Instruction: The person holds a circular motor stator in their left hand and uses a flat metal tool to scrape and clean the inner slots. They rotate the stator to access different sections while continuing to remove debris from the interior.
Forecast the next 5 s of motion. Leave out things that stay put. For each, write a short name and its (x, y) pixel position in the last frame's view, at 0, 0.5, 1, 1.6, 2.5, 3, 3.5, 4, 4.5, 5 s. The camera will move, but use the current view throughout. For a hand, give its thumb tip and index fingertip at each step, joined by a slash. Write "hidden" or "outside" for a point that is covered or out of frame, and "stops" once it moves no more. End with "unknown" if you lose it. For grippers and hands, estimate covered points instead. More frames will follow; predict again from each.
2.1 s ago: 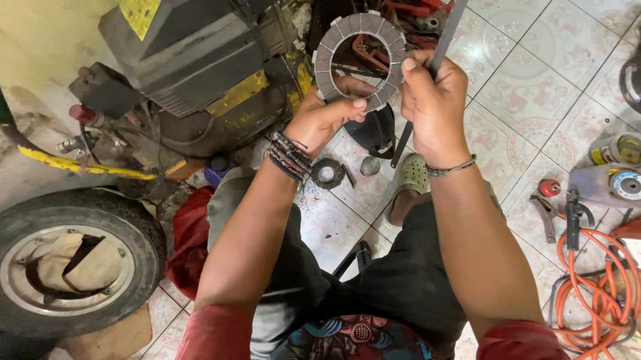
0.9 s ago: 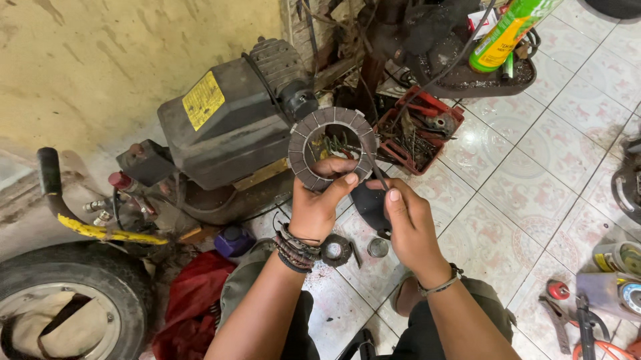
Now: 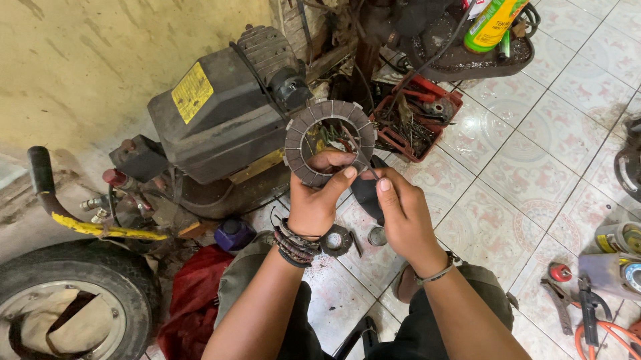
right hand: (385, 176)/(359, 174) (382, 180)/(358, 180) (382, 179)/(357, 180) (382, 180)/(358, 181) (382, 174)/(354, 175) (381, 176)/(355, 176) (383, 176)/(358, 178) (383, 178)/(359, 181) (384, 177)/(361, 186) (388, 173)/(370, 193)

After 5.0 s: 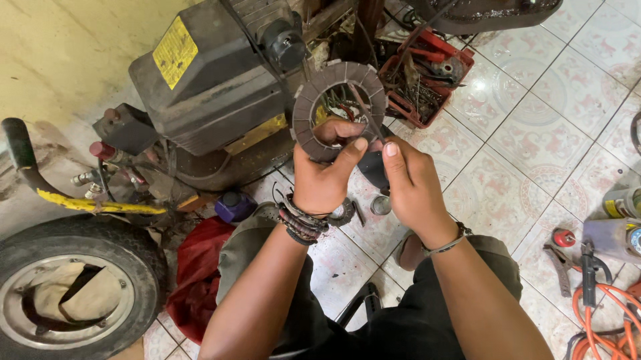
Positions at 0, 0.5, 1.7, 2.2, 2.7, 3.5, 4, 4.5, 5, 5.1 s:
ring-shaped slotted disc (stator / clutch plate): (339, 111) (314, 100) (324, 101) (337, 107) (347, 110) (312, 97) (323, 100) (320, 99) (332, 106) (339, 108)
left hand: (364, 136)/(362, 127) (341, 126)/(338, 117) (352, 128)/(347, 116) (360, 135)/(356, 125) (369, 139)/(366, 128) (343, 125)/(341, 118) (352, 129)/(350, 121) (346, 124)/(343, 115) (356, 136)/(354, 127) (366, 138)/(363, 127)
right hand: (395, 139)/(375, 161) (389, 141)/(362, 157) (390, 147)/(362, 159) (394, 143)/(368, 160) (399, 141)/(379, 167) (386, 149)/(357, 160) (402, 144)/(370, 149) (389, 147)/(362, 155) (391, 143)/(364, 159) (398, 143)/(377, 166)

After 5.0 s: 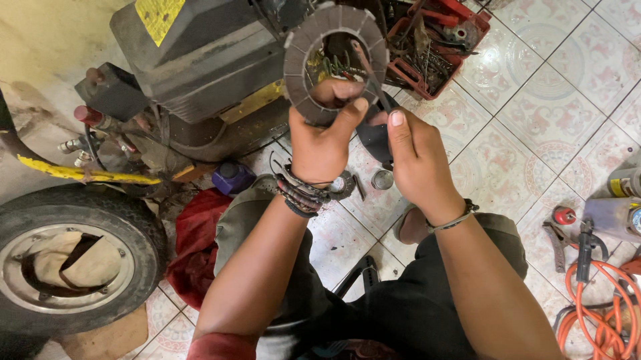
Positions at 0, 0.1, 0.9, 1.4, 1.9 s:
ring-shaped slotted disc (stator / clutch plate): (335, 64) (343, 66) (330, 63) (349, 72) (338, 70)
left hand: (362, 100)/(359, 90) (373, 102)/(370, 89) (356, 94)/(357, 89) (371, 105)/(374, 101) (363, 100)/(366, 97)
right hand: (400, 109)/(369, 126) (408, 109)/(383, 134) (395, 114)/(369, 128) (400, 109)/(398, 147) (397, 112)/(377, 138)

